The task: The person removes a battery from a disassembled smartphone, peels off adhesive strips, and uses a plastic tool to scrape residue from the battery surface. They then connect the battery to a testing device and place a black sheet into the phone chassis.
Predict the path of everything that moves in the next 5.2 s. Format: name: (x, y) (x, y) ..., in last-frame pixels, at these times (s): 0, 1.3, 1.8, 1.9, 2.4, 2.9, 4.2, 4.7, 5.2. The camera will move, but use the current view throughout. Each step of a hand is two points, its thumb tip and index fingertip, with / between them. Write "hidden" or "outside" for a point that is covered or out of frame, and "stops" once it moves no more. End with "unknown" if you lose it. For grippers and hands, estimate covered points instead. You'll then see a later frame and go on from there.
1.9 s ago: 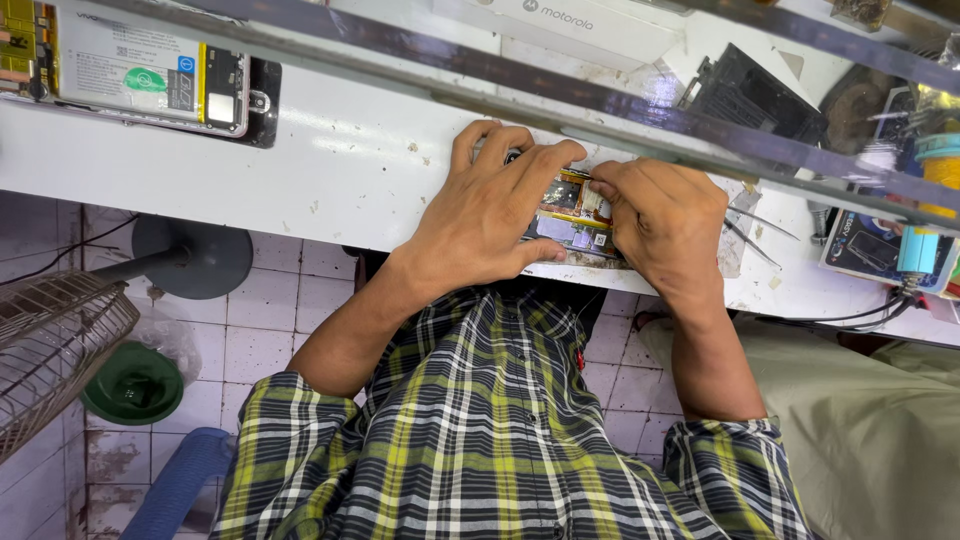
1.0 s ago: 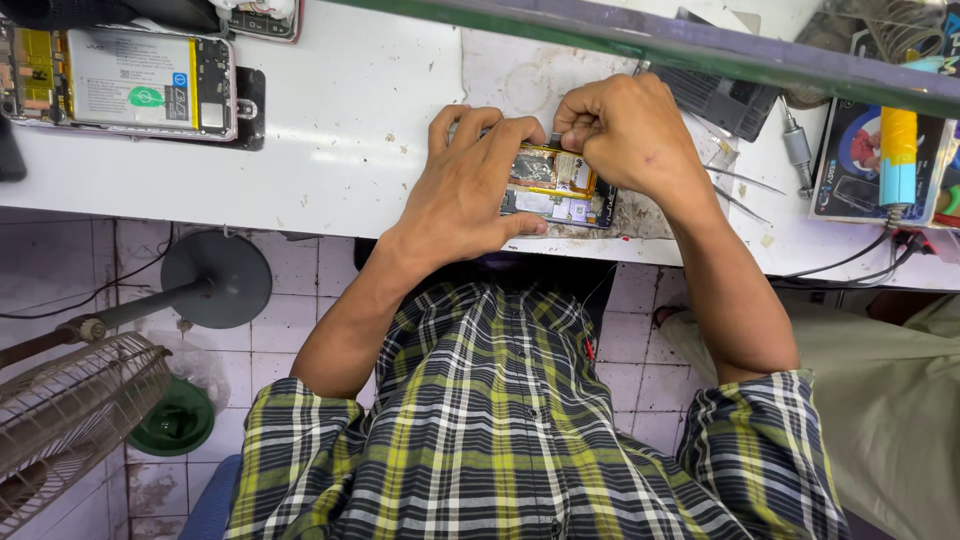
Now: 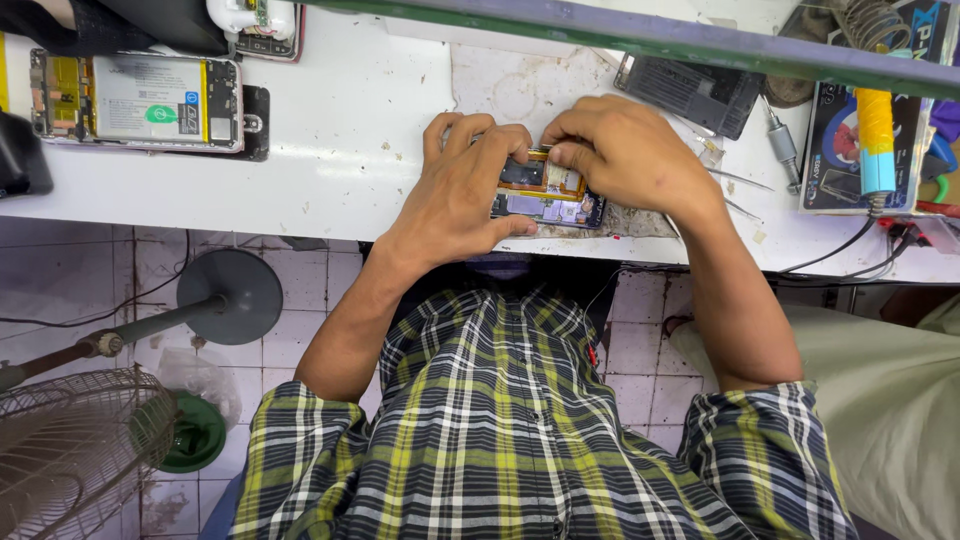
yellow-edged phone battery: (543, 175) (562, 187) (560, 192) (561, 192) (560, 192) (553, 201) (551, 190) (552, 189) (555, 181)
black sheet with orange border: (522, 172) (561, 171) (560, 180) (561, 178) (558, 180) (552, 189) (550, 176) (551, 176) (554, 167)
small flat pry blade: (542, 148) (592, 190) (590, 178) (588, 181) (586, 179) (590, 181) (586, 188) (588, 205) (580, 198)
whitish adhesive tape piece: (561, 177) (564, 210) (565, 212) (564, 211) (564, 211) (558, 222) (557, 210) (557, 212) (562, 201)
left hand: (535, 237)/(527, 153) (513, 156)/(580, 158) (495, 166)/(569, 130) (493, 164)/(570, 127) (496, 170)/(575, 144) (487, 171)/(558, 172) (486, 155)/(571, 165) (483, 152)/(571, 164) (485, 150)/(575, 153)
right hand: (553, 157)/(549, 144) (591, 188)/(599, 188) (590, 181)/(601, 185) (588, 186)/(600, 190) (586, 185)/(596, 188) (594, 186)/(595, 174) (581, 193)/(592, 189) (586, 211)/(591, 206) (581, 209)/(597, 203)

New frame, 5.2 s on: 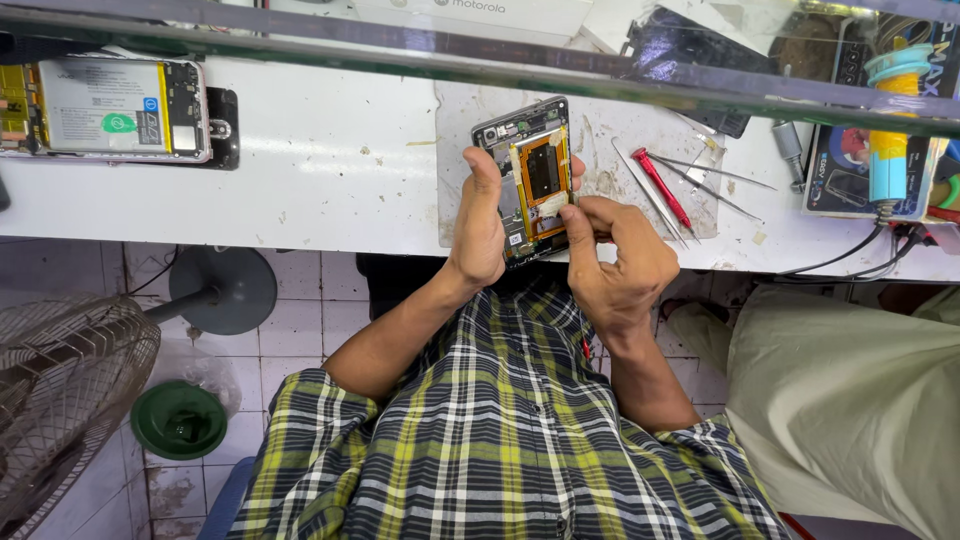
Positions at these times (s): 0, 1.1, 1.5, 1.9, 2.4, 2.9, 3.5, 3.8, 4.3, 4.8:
open smartphone chassis: (525, 181) (518, 189) (536, 185) (541, 161) (557, 173) (554, 171) (554, 169) (558, 169) (564, 150) (564, 151)
yellow-edged phone battery: (543, 185) (535, 190) (554, 190) (545, 166) (563, 177) (563, 178) (564, 177) (569, 177) (573, 157) (573, 161)
left hand: (469, 155)/(565, 152) (543, 190)/(548, 133) (528, 167)/(560, 135) (547, 180)/(546, 127) (545, 203)/(547, 172) (555, 212)/(555, 171) (569, 208)/(560, 152) (571, 209)/(557, 157) (562, 174)/(566, 130) (546, 166)/(557, 127)
right hand: (571, 213)/(587, 206) (574, 195)/(582, 190) (589, 193)/(587, 184) (568, 182)/(585, 177) (576, 173)/(586, 163) (578, 166)/(581, 157) (608, 166)/(623, 166) (625, 183)/(631, 168) (582, 178)/(596, 161) (586, 175)/(591, 160)

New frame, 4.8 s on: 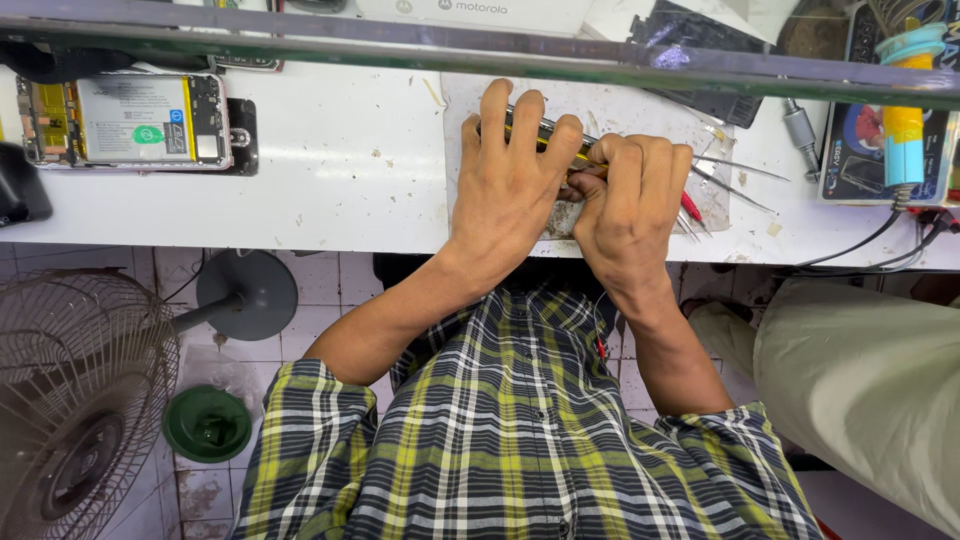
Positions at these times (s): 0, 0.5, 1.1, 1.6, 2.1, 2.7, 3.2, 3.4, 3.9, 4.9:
open smartphone chassis: (570, 147) (562, 133) (558, 161) (560, 159) (570, 160) (535, 169) stops
yellow-edged phone battery: (579, 158) (559, 175) (584, 143) (632, 111) (650, 116) (646, 152) (641, 149) (674, 125) (635, 144) (634, 144)
black sheet with orange border: hidden hidden hidden (518, 160) (518, 160) (518, 160) (518, 160) (518, 160) (516, 193) (520, 157)
whitish adhesive tape piece: hidden hidden hidden hidden (671, 131) (665, 168) (662, 160) (693, 136) (655, 157) (652, 156)
left hand: (553, 163)/(562, 124) (564, 205)/(552, 126) (550, 195)/(550, 86) (543, 185)/(546, 81) (543, 215)/(548, 101) (510, 220)/(500, 122) (514, 220)/(511, 104) (516, 214)/(512, 124) (496, 229)/(499, 205) (501, 176)/(487, 166)
right hand: (593, 171)/(596, 155) (602, 185)/(588, 170) (602, 150)/(608, 137) (637, 118)/(639, 120) (675, 135)/(675, 123) (668, 176)/(668, 162) (675, 163)/(676, 146) (699, 142)/(698, 129) (660, 164)/(663, 148) (659, 163)/(664, 145)

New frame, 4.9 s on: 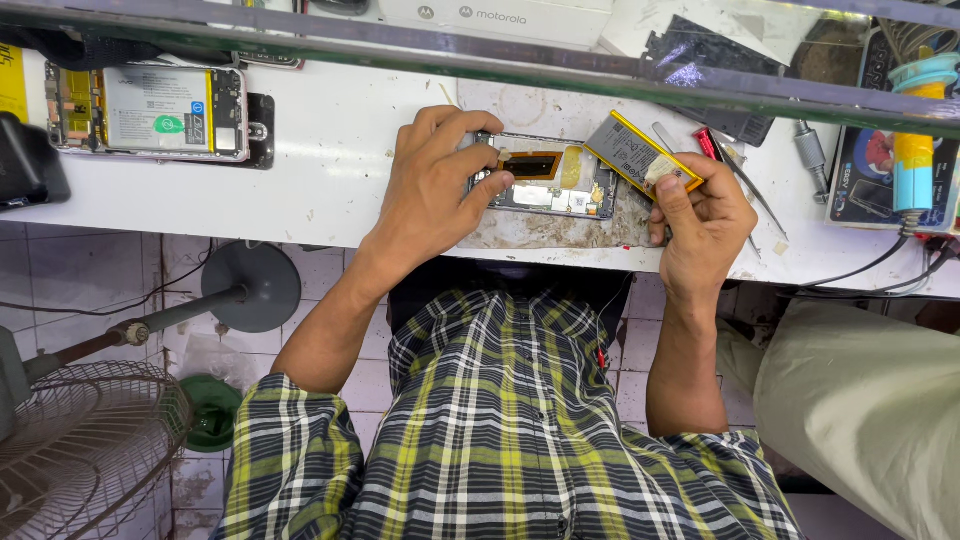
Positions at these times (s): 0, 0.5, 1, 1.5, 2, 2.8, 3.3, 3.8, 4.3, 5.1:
yellow-edged phone battery: (643, 158) (610, 148) (611, 146) (609, 147) (608, 147) (611, 149) (616, 152) (619, 157) (621, 150) (621, 150)
black sheet with orange border: (530, 165) (528, 168) (482, 41) outside outside (491, 22) (511, 23) (527, 98) (535, 172) (514, 169)
whitish adhesive tape piece: (662, 171) (629, 163) (630, 159) (623, 160) (624, 159) (627, 162) (633, 162) hidden hidden hidden
left hand: (510, 183)/(497, 172) (503, 181)/(494, 169) (455, 66)/(445, 73) outside/(432, 8) outside outside/(400, 42) (486, 59)/(449, 57) (509, 122)/(504, 115) (468, 165)/(464, 144) (497, 180)/(488, 143)
right hand: (668, 178)/(673, 160) (636, 168)/(637, 160) (638, 164)/(636, 155) (632, 164)/(631, 154) (630, 164)/(629, 154) (633, 166)/(632, 156) (640, 168)/(640, 155) (658, 169)/(669, 142) (535, 152)/(528, 137) (513, 158)/(511, 146)

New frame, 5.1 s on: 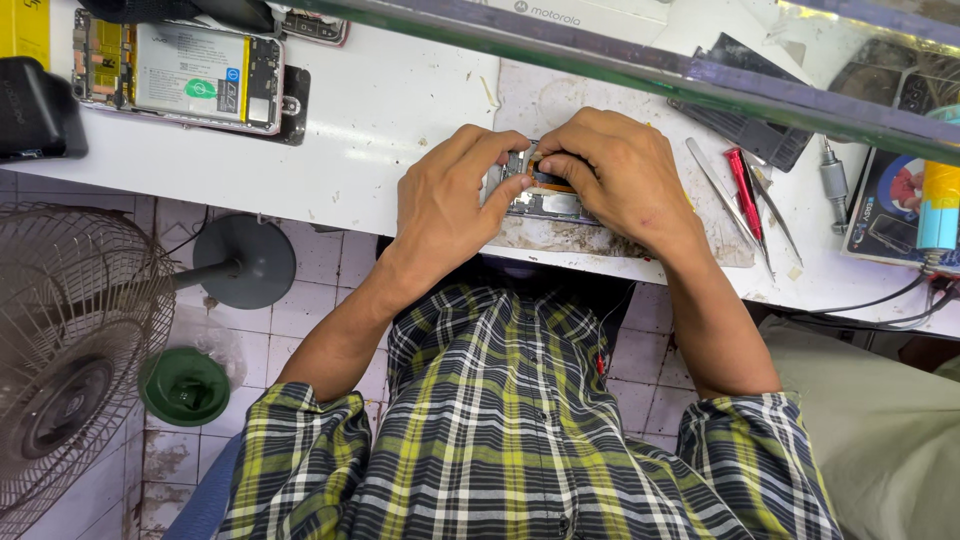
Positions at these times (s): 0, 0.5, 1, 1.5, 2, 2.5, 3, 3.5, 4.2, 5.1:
open smartphone chassis: (555, 186) (559, 183) (570, 184) stops
yellow-edged phone battery: (663, 167) (663, 167) (663, 167) (658, 214) (655, 236) (645, 271) (632, 276) (629, 278) (589, 295) (588, 287)
whitish adhesive tape piece: hidden hidden hidden (659, 230) (643, 233) (622, 257) hidden hidden hidden (620, 279)
left hand: (526, 183)/(521, 145) (535, 191)/(520, 134) (524, 184)/(512, 141) (600, 237)/(595, 150) (607, 256)/(619, 217) (607, 279)/(630, 215) (599, 280)/(630, 213) (597, 286)/(630, 217) (565, 317)/(586, 245) (558, 298)/(576, 239)
right hand: (544, 162)/(543, 151) (566, 163)/(569, 133) (652, 220)/(689, 182) (659, 243)/(673, 207) (626, 261)/(665, 247) (621, 258)/(646, 256) (620, 252)/(630, 251) (617, 257)/(632, 256) (574, 286)/(587, 278) (637, 279)/(635, 268)

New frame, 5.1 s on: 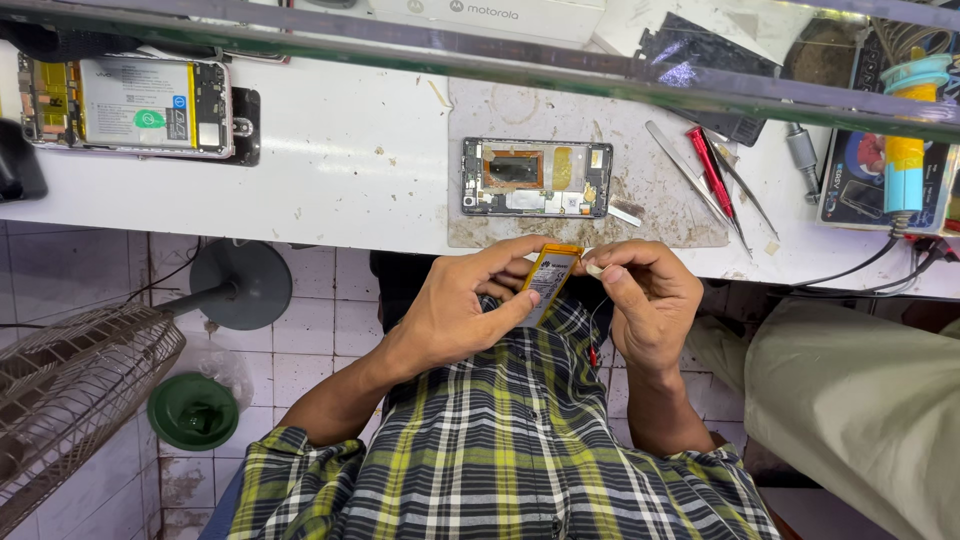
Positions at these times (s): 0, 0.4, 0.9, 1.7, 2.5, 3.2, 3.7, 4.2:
yellow-edged phone battery: (546, 283) (549, 276) (554, 297) (544, 311) hidden hidden (480, 289) (511, 311)
whitish adhesive tape piece: (594, 270) (584, 273) (608, 269) (616, 248) (594, 280) (574, 274) (628, 260) (718, 264)
left hand: (533, 295)/(545, 234) (542, 293)/(550, 231) (545, 305)/(563, 237) (524, 315)/(565, 251) (573, 309)/(571, 294) (557, 290)/(560, 281) (560, 291)/(559, 276) (529, 295)/(538, 243)
right hand: (611, 269)/(607, 258) (601, 279)/(603, 267) (628, 266)/(629, 256) (638, 233)/(625, 232) (618, 278)/(610, 271) (583, 285)/(603, 264) (650, 251)/(682, 251) (706, 266)/(724, 264)

